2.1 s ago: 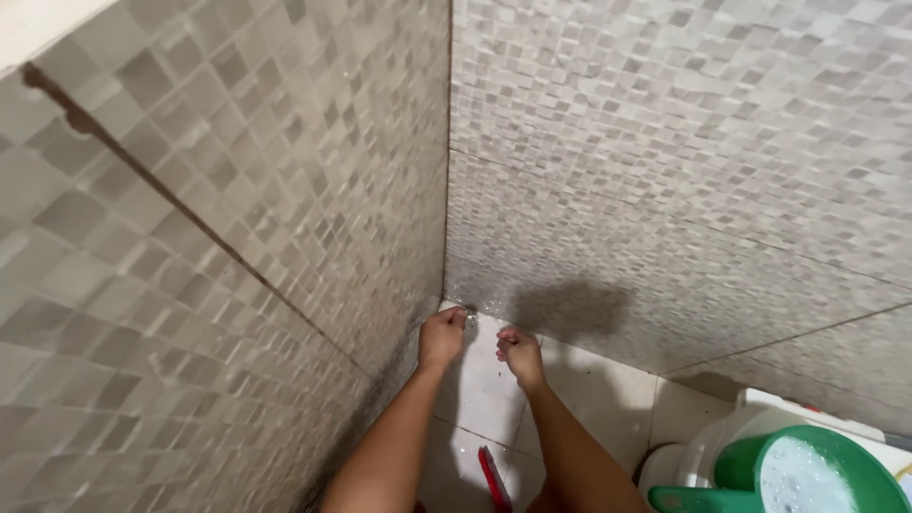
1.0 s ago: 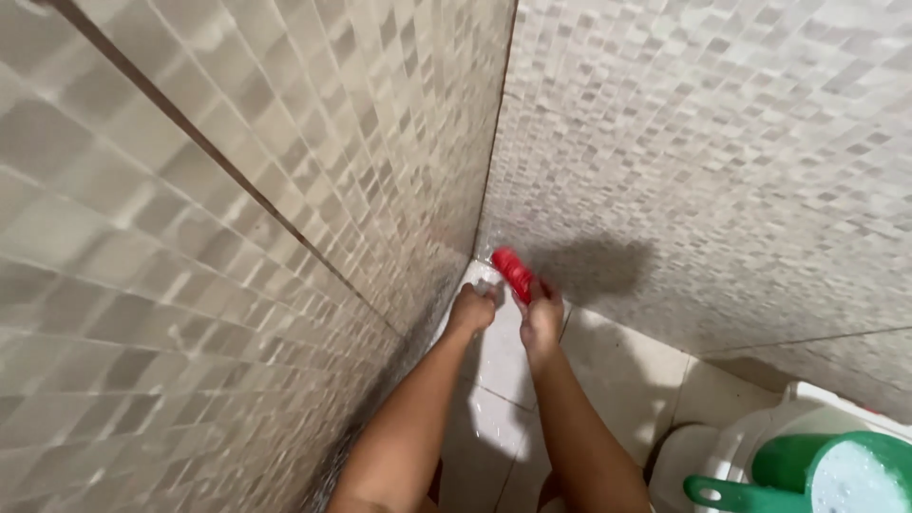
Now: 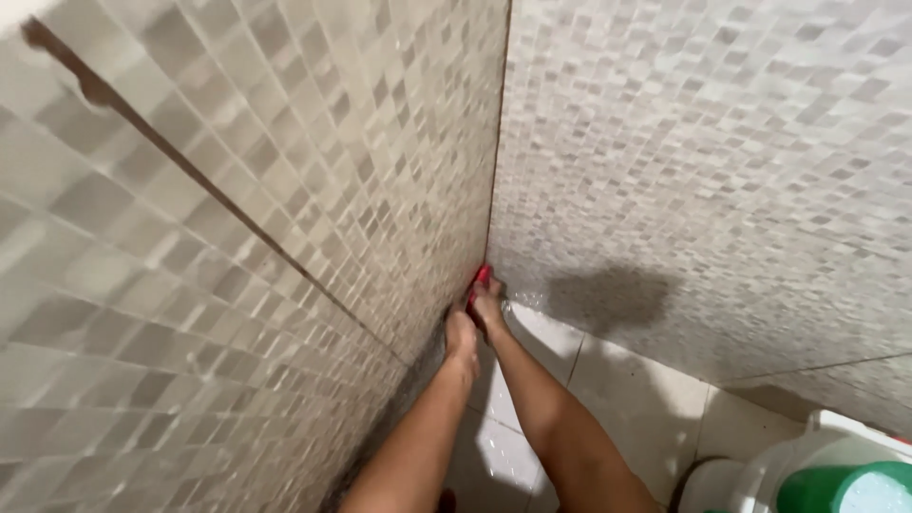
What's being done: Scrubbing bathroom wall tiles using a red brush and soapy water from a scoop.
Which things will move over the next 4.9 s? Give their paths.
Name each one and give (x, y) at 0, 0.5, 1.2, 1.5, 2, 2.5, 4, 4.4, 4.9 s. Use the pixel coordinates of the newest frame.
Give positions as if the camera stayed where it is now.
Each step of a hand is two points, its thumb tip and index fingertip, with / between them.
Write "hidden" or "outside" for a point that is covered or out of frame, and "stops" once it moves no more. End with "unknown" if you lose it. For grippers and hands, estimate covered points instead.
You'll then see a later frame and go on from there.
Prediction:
red scrub brush: (479, 285) (479, 287) (509, 320) (518, 306) (518, 264) (512, 263) (578, 286) (505, 267) (524, 258)
left hand: (457, 292)/(471, 288) (467, 314)/(483, 316) (492, 294)/(506, 295) (492, 279)/(512, 288) (494, 247)/(490, 260) (504, 250)/(499, 266) (533, 273)/(533, 278) (486, 252)/(487, 263) (514, 242)/(515, 246)
right hand: (475, 270)/(487, 258) (478, 266)/(490, 260) (520, 303)/(506, 295) (563, 314)/(550, 315) (561, 347)/(553, 345) (533, 350)/(525, 351) (503, 374)/(499, 371) (508, 378)/(503, 374) (491, 380)/(492, 369)

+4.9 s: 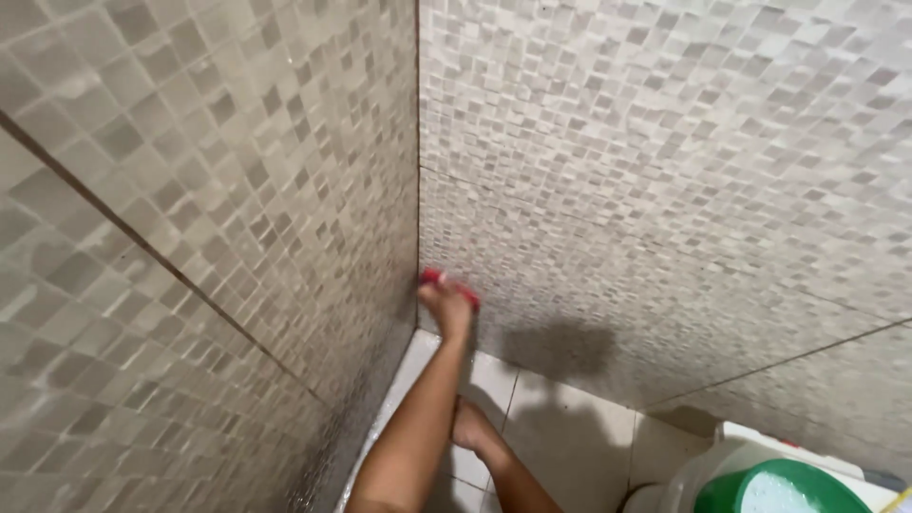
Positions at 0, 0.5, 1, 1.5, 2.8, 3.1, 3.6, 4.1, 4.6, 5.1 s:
red scrub brush: (450, 288) (439, 292) (450, 302) (548, 334) (597, 375) (674, 364) (575, 320) (625, 378) (534, 338) (503, 349)
left hand: (446, 274)/(449, 277) (429, 278)/(424, 290) (433, 288)/(443, 300) (533, 321)/(543, 334) (478, 347)/(476, 339) (482, 346)/(481, 339) (482, 348)/(481, 342) (453, 338)/(455, 338) (435, 330)/(440, 334) (443, 341)/(455, 335)
right hand: (432, 414)/(434, 402) (424, 415)/(421, 405) (466, 312)/(458, 320) (558, 335)/(545, 334) (618, 370)/(607, 365) (673, 360)/(704, 376) (574, 318)/(579, 320) (641, 367)/(645, 370) (536, 331)/(537, 336) (526, 340)/(502, 341)

